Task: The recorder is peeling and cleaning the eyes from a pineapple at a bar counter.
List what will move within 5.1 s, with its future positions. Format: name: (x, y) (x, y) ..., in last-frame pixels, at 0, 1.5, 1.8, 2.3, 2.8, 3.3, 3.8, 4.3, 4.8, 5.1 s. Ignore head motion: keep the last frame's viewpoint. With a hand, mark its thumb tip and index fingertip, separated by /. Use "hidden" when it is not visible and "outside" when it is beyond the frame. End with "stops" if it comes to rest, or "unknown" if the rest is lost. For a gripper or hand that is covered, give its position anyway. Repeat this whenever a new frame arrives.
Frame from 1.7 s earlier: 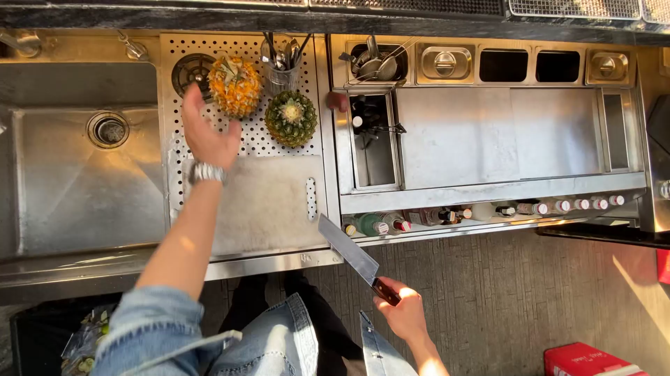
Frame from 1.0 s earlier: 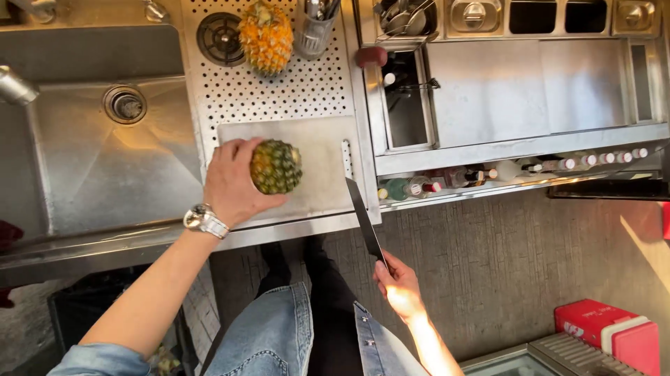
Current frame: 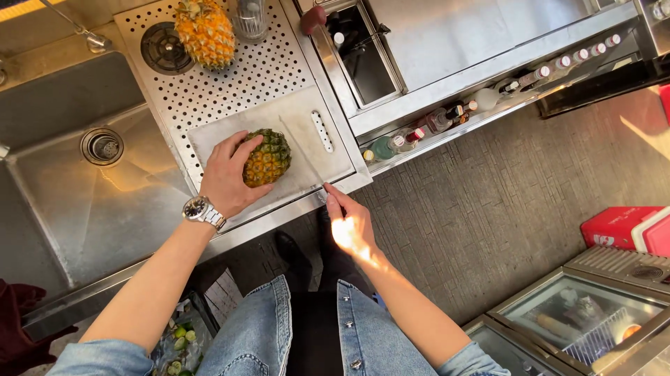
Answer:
cleaver knife with wooden handle: (311, 167) (304, 184) (293, 169) (281, 155) (298, 175) (296, 167) (305, 173) (286, 153) (331, 160) (329, 182)
small green pineapple: (263, 158) (257, 157) (255, 155) (256, 158) (259, 160) (257, 153) (259, 153) (261, 153) (247, 164) (246, 161)
left hand: (272, 189)/(263, 138) (267, 188)/(250, 138) (267, 188)/(248, 138) (268, 186)/(247, 138) (268, 186)/(252, 141) (269, 184)/(252, 144) (268, 181)/(250, 138) (271, 178)/(252, 139) (256, 179)/(198, 147) (253, 194)/(233, 142)
right hand: (331, 199)/(329, 185) (331, 218)/(325, 206) (316, 199)/(313, 189) (303, 182)/(302, 173) (320, 201)/(315, 190) (319, 201)/(314, 192) (321, 190)/(317, 182) (307, 176)/(306, 171) (346, 196)/(346, 191) (345, 205)/(348, 208)

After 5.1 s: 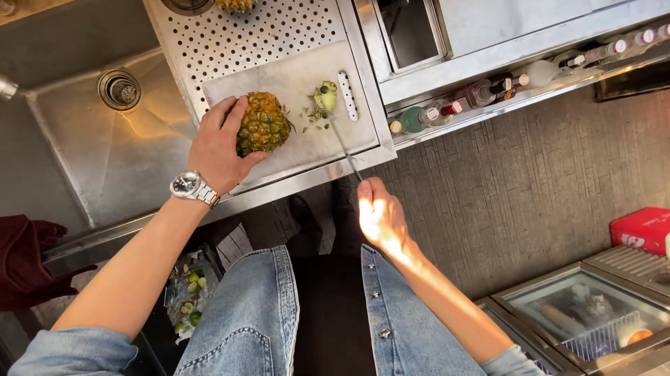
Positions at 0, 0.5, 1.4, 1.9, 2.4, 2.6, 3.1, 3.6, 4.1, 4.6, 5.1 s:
cleaver knife with wooden handle: (348, 155) (302, 147) (306, 150) (278, 107) (277, 108) (299, 139) (307, 144) (359, 137) (346, 169) (322, 175) (195, 311)
small green pineapple: (260, 123) (262, 121) (232, 121) (234, 124) (233, 119) (234, 122) (232, 125) (230, 145) (211, 186) stops
small green pineapple crown stub: (325, 98) (325, 98) (325, 98) (325, 98) (325, 98) (325, 98) (325, 98) (325, 98) (313, 133) (306, 147) hidden
round yellow pineapple end slice: hidden hidden hidden hidden hidden hidden (286, 100) (286, 100) (284, 129) (260, 165) outside
left hand: (265, 160)/(246, 100) (267, 153)/(242, 98) (261, 159)/(234, 104) (261, 158)/(234, 104) (266, 157)/(235, 105) (262, 158)/(235, 104) (264, 154)/(231, 100) (256, 165)/(228, 107) (325, 148)/(285, 115) (292, 164)/(270, 134) (206, 355)/outside
right hand: (363, 182)/(365, 185) (327, 174)/(327, 180) (334, 180)/(335, 197) (303, 135)/(308, 152) (301, 140)/(308, 153) (315, 155)/(323, 167) (329, 162)/(336, 175) (374, 159)/(363, 178) (362, 178)/(353, 203) (346, 185)/(343, 214) (219, 321)/(244, 317)

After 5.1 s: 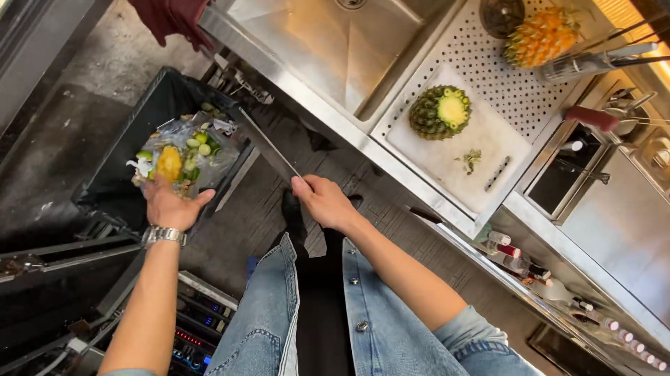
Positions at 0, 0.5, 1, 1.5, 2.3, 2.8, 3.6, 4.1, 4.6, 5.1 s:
cleaver knife with wooden handle: (277, 157) (464, 174) (450, 146) (472, 139) (469, 138) (465, 118) (469, 107) (464, 105) (463, 122) (452, 109)
small green pineapple: (440, 112) (440, 112) (463, 116) (486, 107) (466, 110) (468, 106) (466, 101) (461, 103) stops
round yellow pineapple end slice: (169, 164) (200, 199) hidden hidden hidden hidden hidden hidden hidden hidden
left hand: (208, 192)/(155, 171) (420, 146)/(408, 76) (428, 146)/(459, 89) (450, 140)/(468, 83) (439, 131)/(448, 89) (444, 127)/(449, 84) (443, 126)/(453, 78) (439, 126)/(450, 78) stops
right hand: (294, 184)/(299, 199) (452, 211)/(456, 197) (451, 182)/(448, 174) (467, 185)/(479, 167) (468, 183)/(477, 166) (470, 164)/(471, 149) (477, 150)/(473, 139) (473, 149)/(466, 139) (475, 161)/(464, 152) (460, 143)/(450, 137)

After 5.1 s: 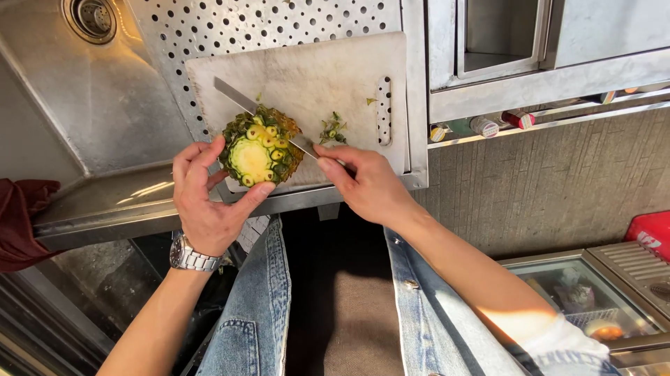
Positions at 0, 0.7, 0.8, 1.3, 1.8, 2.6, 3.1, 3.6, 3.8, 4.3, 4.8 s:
cleaver knife with wooden handle: (283, 129) (312, 148) (308, 143) (346, 181) (289, 206) (280, 180) (268, 159) (296, 165) (280, 146) (307, 161) (320, 173)
small green pineapple: (260, 149) (258, 154) (253, 150) (246, 156) (261, 179) (261, 167) (259, 167) (258, 165) (260, 166) (259, 166) (258, 175)
wide strip of pineapple peel: hidden (284, 113) (277, 111) (326, 78) stops
left hand: (269, 186)/(220, 140) (264, 191)/(216, 144) (261, 190)/(211, 144) (275, 175)/(199, 145) (269, 209)/(219, 163) (266, 204)/(224, 166) (264, 202)/(223, 158) (261, 199)/(221, 155) (261, 200)/(222, 158) (260, 201)/(220, 159) (268, 203)/(222, 167)
right hand: (321, 164)/(316, 150) (348, 174)/(345, 167) (345, 174)/(343, 174) (377, 203)/(369, 211) (328, 251)/(328, 223) (315, 228)/(317, 196) (309, 209)/(306, 182) (334, 209)/(330, 191) (316, 189)/(311, 172) (331, 186)/(325, 181) (353, 203)/(343, 203)

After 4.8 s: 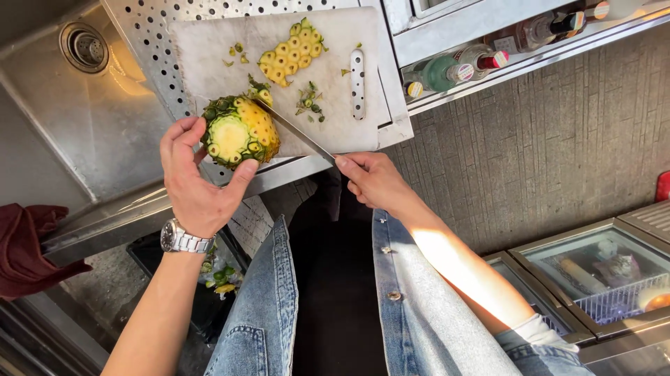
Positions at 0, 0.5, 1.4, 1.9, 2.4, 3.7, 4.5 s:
cleaver knife with wooden handle: (304, 139) (320, 155) (274, 167) (272, 150) (260, 136) (255, 115) (266, 104)
small green pineapple: (240, 132) (226, 131) (237, 129) (241, 131) (236, 125) stops
narrow strip of pineapple peel: (260, 92) (320, 81) stops
left hand: (253, 161)/(204, 124) (242, 155)/(181, 120) (243, 164)/(203, 122) stops
right hand: (339, 162)/(332, 168) (349, 167)/(353, 186) (311, 213)/(312, 184) (308, 197)/(309, 169) (298, 180)/(298, 155) (292, 150)/(289, 143) (297, 130)/(295, 147)

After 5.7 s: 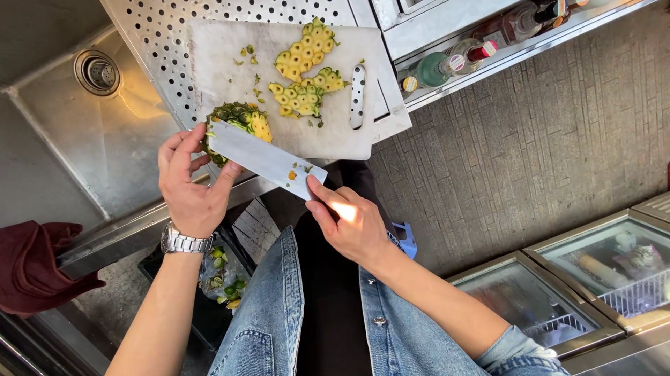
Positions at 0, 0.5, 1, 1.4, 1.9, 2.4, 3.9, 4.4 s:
cleaver knife with wooden handle: (272, 164) (266, 149) (267, 138) (266, 128) (255, 114) (256, 115) (284, 131) (307, 158)
left hand: (237, 161)/(201, 123) (242, 157)/(206, 130) (240, 159)/(204, 122) (240, 159)/(205, 123) (239, 160)/(202, 123) (238, 160)/(202, 123) (238, 156)/(202, 122) (259, 157)/(195, 118)
right hand: (311, 206)/(310, 179) (304, 188)/(304, 161) (306, 177)/(304, 158) (306, 165)/(302, 149) (295, 144)/(290, 141) (296, 147)/(292, 145) (314, 148)/(313, 163) (335, 172)/(334, 186)

